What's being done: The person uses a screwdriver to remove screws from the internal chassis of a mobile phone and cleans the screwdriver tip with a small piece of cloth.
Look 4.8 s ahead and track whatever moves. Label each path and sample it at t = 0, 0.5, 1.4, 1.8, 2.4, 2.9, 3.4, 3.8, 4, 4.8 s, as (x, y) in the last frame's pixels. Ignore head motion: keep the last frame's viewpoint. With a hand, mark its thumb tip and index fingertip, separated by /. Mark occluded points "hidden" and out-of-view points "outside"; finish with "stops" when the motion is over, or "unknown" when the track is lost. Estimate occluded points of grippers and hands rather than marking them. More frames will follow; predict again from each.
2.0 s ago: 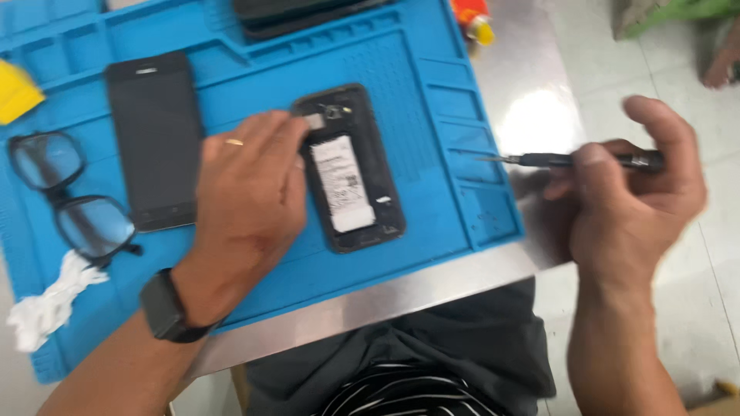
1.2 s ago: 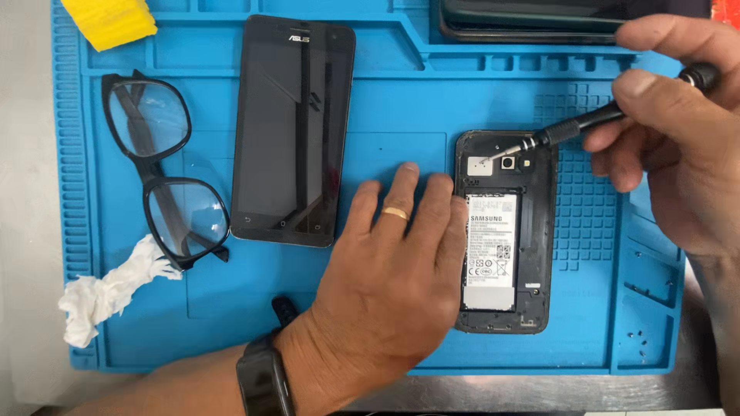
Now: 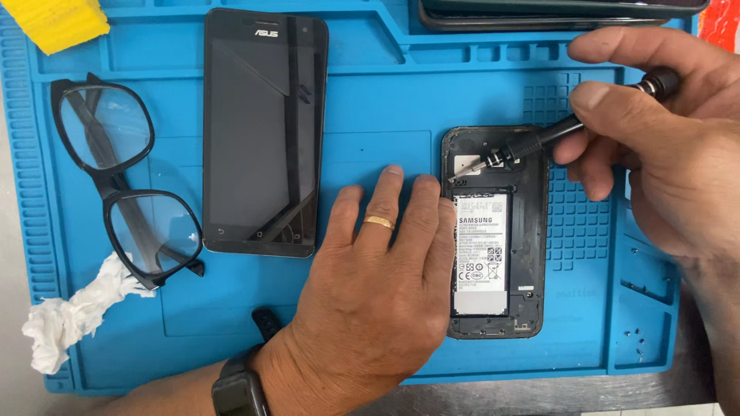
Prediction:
black precision screwdriver: (564, 128) (566, 128) (564, 133) (568, 130) (575, 130) (571, 133) (567, 134) (564, 133) (573, 132) (662, 67)
left hand: (444, 244)/(447, 205) (443, 242)/(450, 205) (444, 243)/(451, 207) (444, 242)/(450, 207) (444, 245)/(450, 204) (447, 225)/(442, 196) (445, 223)/(441, 201) (447, 226)/(442, 198) (445, 210)/(449, 168) (450, 157)/(452, 183)
right hand: (581, 85)/(575, 45) (583, 87)/(579, 42) (580, 90)/(574, 49) (586, 89)/(586, 45) (601, 87)/(594, 41) (594, 89)/(587, 51) (589, 86)/(576, 61) (585, 86)/(577, 50) (594, 88)/(591, 42) outside/(709, 93)

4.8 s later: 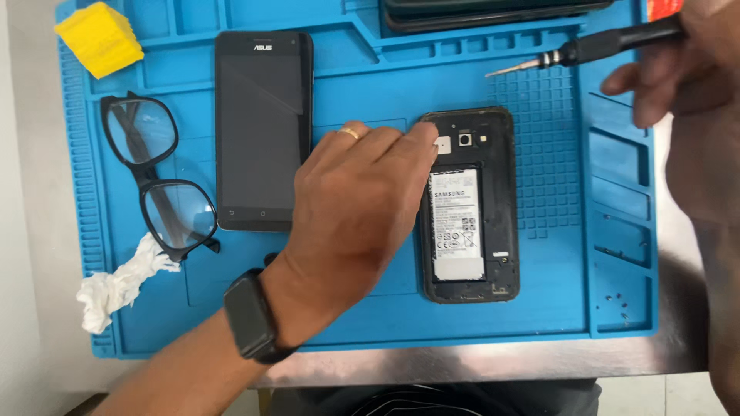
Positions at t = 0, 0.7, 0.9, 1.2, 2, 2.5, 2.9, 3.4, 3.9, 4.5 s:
black precision screwdriver: (607, 44) (561, 106) (562, 106) (579, 97) (493, 118) (481, 117) (550, 106) (538, 108) stops
left hand: (414, 135)/(418, 157) (395, 148)/(395, 167) (417, 141)/(424, 126) (392, 125)/(391, 173) (349, 103)/(353, 88) (346, 91)/(341, 113) (366, 136)/(351, 175) (359, 144)/(358, 187) (379, 142)/(365, 180) (391, 146)/(366, 182)
right hand: (690, 3)/(653, 63) (592, 68)/outside (613, 66)/(612, 53) (641, 93)/(615, 109) (507, 116)/(530, 39) (500, 115)/(519, 37) (595, 64)/(570, 15) (570, 70)/(551, 26) (564, 71)/(548, 26) (564, 70)/(549, 24)

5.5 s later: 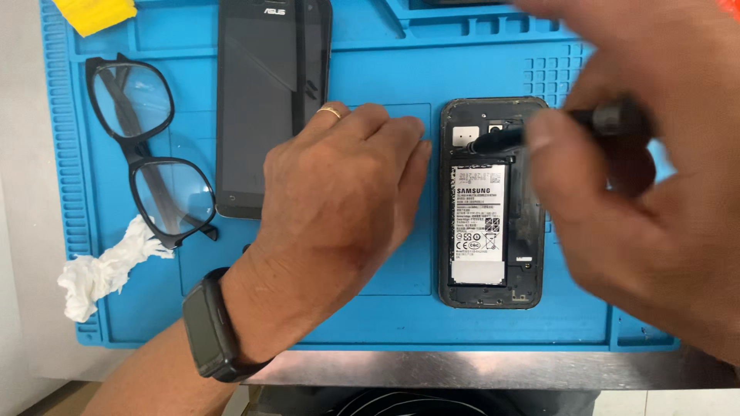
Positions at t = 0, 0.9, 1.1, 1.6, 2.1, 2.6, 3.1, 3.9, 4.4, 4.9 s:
black precision screwdriver: hidden (516, 107) (544, 102) (540, 111) (571, 166) outside outside outside outside outside
small crumpled white cloth: (111, 266) (111, 266) (111, 266) (148, 256) (141, 275) (325, 398) outside hidden outside outside
left hand: (417, 136)/(392, 171) (187, 229)/(188, 247) outside (125, 292)/(138, 261) (126, 312)/(143, 283) outside/(309, 410) unknown

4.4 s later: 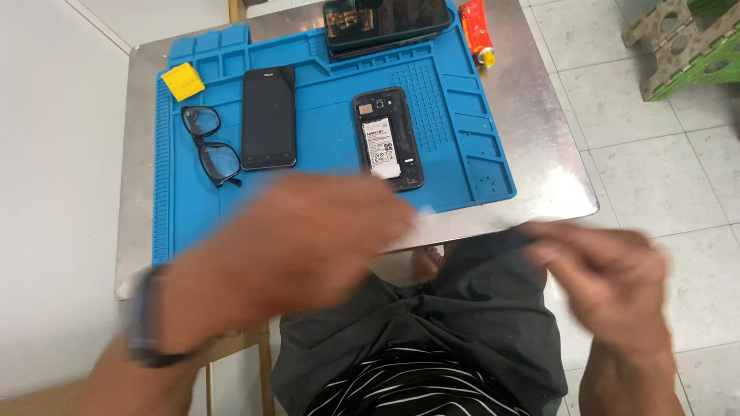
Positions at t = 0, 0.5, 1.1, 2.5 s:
black precision screwdriver: (535, 240) (534, 244) (564, 249) (544, 249)
small crumpled white cloth: (421, 217) (501, 212) (311, 133) (507, 216)
left hand: (363, 231)/(403, 236) (477, 232)/(500, 192) (315, 138)/(317, 149) (505, 228)/(516, 198)
right hand: (535, 250)/(532, 227) (554, 244)/(517, 237) (587, 250)/(546, 249) (550, 255)/(532, 243)

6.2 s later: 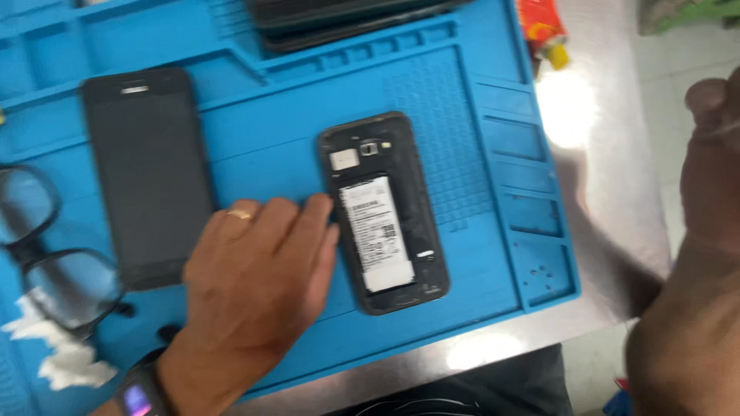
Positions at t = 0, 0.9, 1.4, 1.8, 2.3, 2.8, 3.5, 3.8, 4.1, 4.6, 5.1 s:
black precision screwdriver: hidden (643, 171) (631, 163) (554, 105) (517, 81) (519, 76) (517, 75) (515, 76) (514, 80) (508, 75) (505, 72)
right hand: (727, 104)/(732, 113) (649, 134)/(702, 125) (685, 139)/(648, 153) (570, 73)/(608, 36) (532, 52)/(572, 14) (525, 49)/(569, 7) (521, 54)/(566, 8) (515, 55)/(561, 11) (514, 61)/(557, 16) (512, 37)/(546, 13) (510, 33)/(536, 17)

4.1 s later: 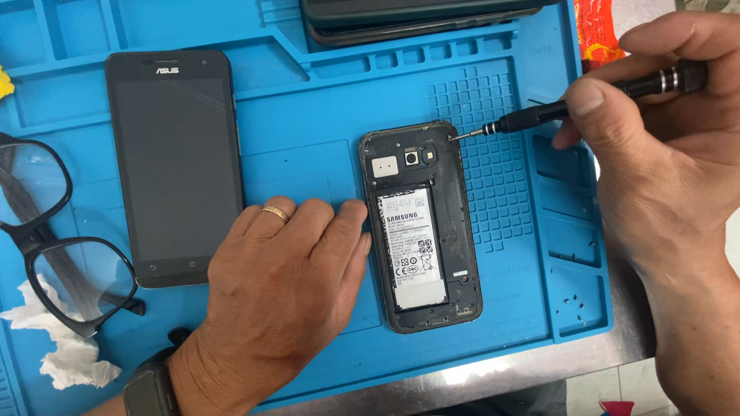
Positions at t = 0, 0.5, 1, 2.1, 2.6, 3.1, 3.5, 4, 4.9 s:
black precision screwdriver: (577, 105) (567, 98) (564, 95) (565, 96) (571, 94) (579, 97) (573, 95) (571, 96) (600, 97)
right hand: (580, 85)/(637, 43) (579, 59)/(620, 38) (577, 55)/(607, 40) (579, 48)/(615, 30) (609, 41)/(608, 59) (651, 22)/(617, 67) (644, 22)/(618, 57) (640, 23)/(612, 72) (689, 69)/(639, 111)

